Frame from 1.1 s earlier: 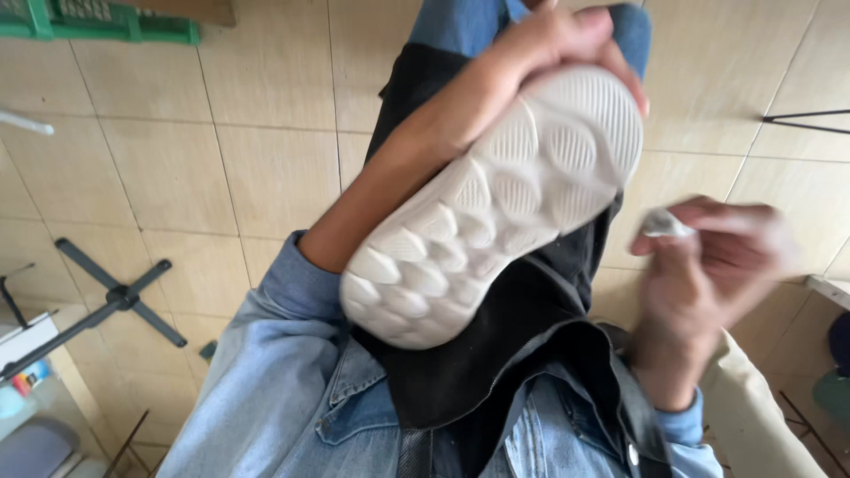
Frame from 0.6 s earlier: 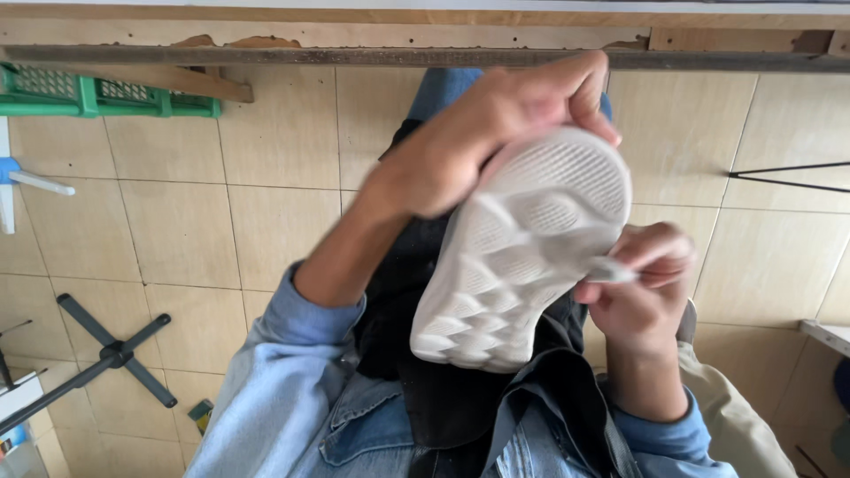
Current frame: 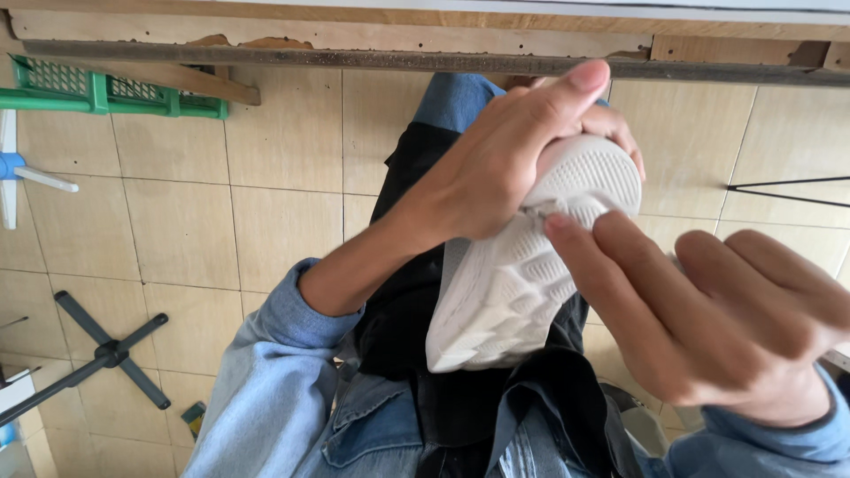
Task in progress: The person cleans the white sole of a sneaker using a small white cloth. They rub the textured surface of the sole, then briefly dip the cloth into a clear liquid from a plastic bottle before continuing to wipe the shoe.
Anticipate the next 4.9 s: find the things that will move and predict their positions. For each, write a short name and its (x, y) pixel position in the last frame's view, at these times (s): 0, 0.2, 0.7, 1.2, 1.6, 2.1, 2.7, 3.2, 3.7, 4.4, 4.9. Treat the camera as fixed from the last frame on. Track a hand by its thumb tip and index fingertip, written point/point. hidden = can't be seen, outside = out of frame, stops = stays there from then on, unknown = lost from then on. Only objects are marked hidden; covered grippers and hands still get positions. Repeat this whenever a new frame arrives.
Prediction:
white-soled sneaker: (525, 263) (522, 256) (527, 263) (526, 261) (520, 256) (520, 255) (518, 235) (518, 242) (522, 241) (515, 234) (510, 241)
small white cloth: (542, 210) (533, 203) (582, 194) (619, 224) (646, 245) (610, 240) (546, 247) (534, 243) (530, 247) (572, 251) (553, 256)
left hand: (587, 67)/(626, 194) (578, 71)/(620, 188) (574, 107)/(605, 195) (563, 117)/(615, 206) (556, 112)/(614, 204) (550, 100)/(613, 198) (542, 73)/(598, 168) (557, 92)/(589, 176) (570, 96)/(593, 178) (537, 90)/(582, 168) (537, 100)/(578, 170)
right hand: (598, 219)/(560, 219) (586, 196)/(543, 210) (686, 203)/(599, 202) (684, 218)/(642, 238) (685, 236)/(676, 230) (637, 224)/(630, 236) (596, 236)/(559, 252) (571, 222)/(546, 236) (564, 230)/(542, 246) (621, 242)/(590, 262) (579, 243)/(563, 261)

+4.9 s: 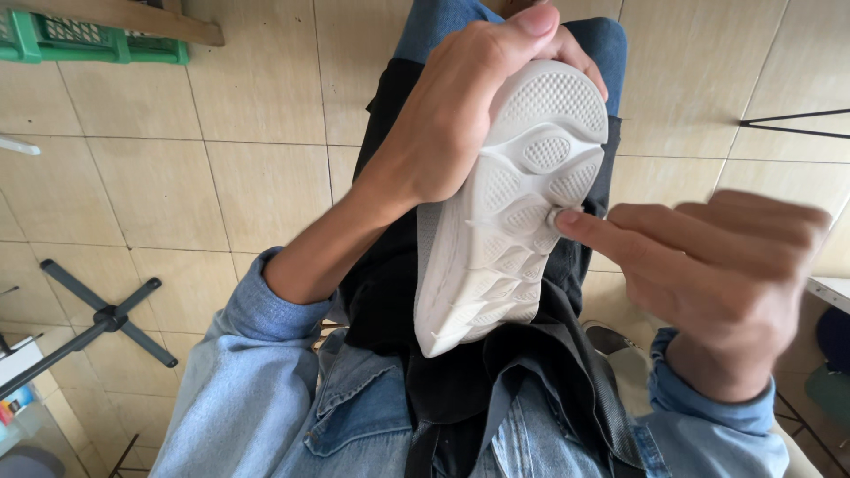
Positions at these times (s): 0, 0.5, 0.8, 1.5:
small white cloth: (558, 219) (554, 211) (563, 232) (507, 247)
left hand: (547, 10)/(594, 114) (532, 9)/(590, 107) outside/(591, 95) (508, 19)/(567, 76)
right hand: (588, 204)/(569, 224) (602, 204)/(566, 220) (603, 209)/(572, 234) (545, 223)/(513, 242)

